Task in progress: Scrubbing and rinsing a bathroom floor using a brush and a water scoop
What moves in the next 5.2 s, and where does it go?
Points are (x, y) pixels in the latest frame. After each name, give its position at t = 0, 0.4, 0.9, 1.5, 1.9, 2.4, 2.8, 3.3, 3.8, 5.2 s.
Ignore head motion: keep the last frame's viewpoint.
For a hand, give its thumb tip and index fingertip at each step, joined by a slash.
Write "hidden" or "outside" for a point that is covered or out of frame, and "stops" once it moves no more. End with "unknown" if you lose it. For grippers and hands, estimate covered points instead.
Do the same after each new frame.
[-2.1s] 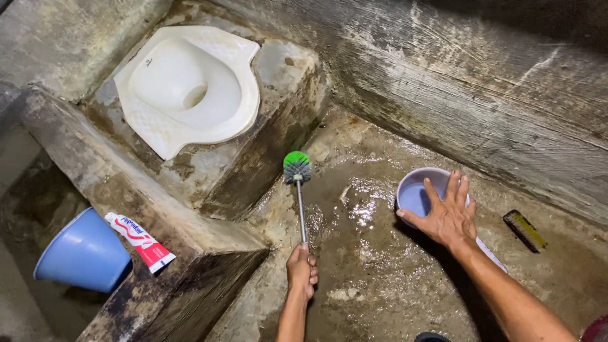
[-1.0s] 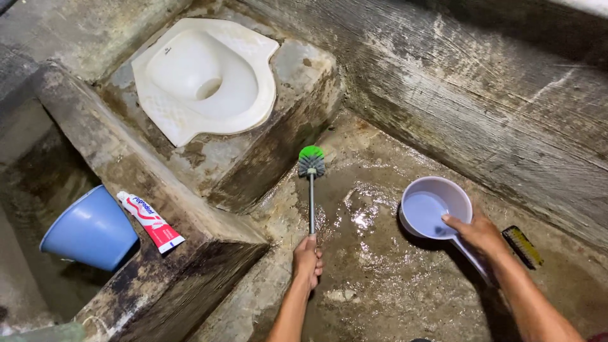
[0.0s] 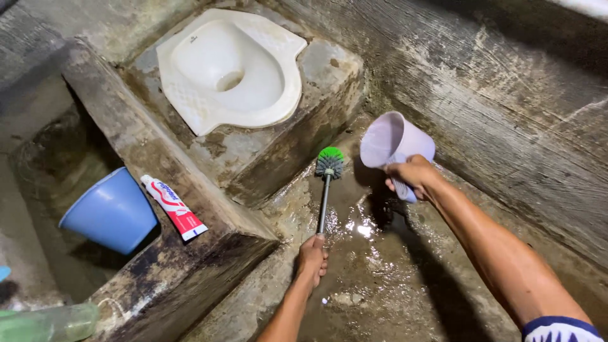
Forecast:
green and grey toilet brush: (326, 185) (328, 181) (333, 183) (332, 174) (350, 154) (352, 152) (339, 163) (338, 165) (331, 174) (350, 156)
lavender plastic water scoop: (396, 147) (428, 188) (451, 212) stops
left hand: (320, 235)/(327, 237) (322, 237)/(327, 233) (324, 237)/(333, 241) (317, 226)/(322, 227) (338, 200)/(342, 203) (340, 195)/(343, 197) (325, 211)/(330, 214) (326, 213)/(330, 214) (319, 224)/(323, 225) (342, 201)/(346, 203)
right hand: (387, 169)/(388, 176) (451, 219)/(438, 212) (474, 230)/(505, 212) (424, 223)/(460, 195) (422, 226)/(454, 199) stops

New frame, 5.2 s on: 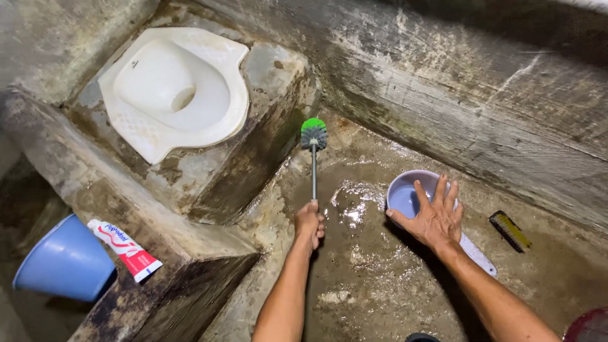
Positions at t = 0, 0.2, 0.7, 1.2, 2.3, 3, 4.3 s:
green and grey toilet brush: (313, 155) (297, 178) (302, 171) (304, 170) (303, 170) (299, 175) (313, 153)
left hand: (313, 203)/(318, 203) (294, 230)/(300, 229) (297, 223)/(302, 223) (302, 223)/(307, 222) (299, 223)/(306, 223) (293, 227)/(298, 227) (307, 202)/(309, 199)

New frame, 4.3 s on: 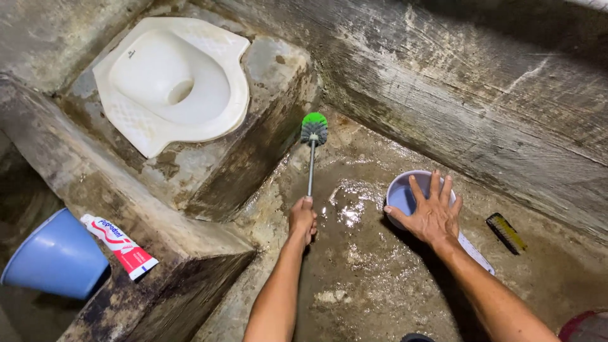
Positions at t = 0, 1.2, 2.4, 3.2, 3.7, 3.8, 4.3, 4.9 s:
green and grey toilet brush: (313, 150) (312, 156) (299, 172) (272, 203) (273, 203) (282, 187) (274, 199) (285, 185)
left hand: (306, 199)/(307, 197) (307, 207)/(311, 205) (298, 225)/(304, 223) (270, 262)/(275, 255) (271, 264)/(276, 257) (278, 242)/(286, 238) (273, 257)/(279, 250) (283, 240)/(289, 236)

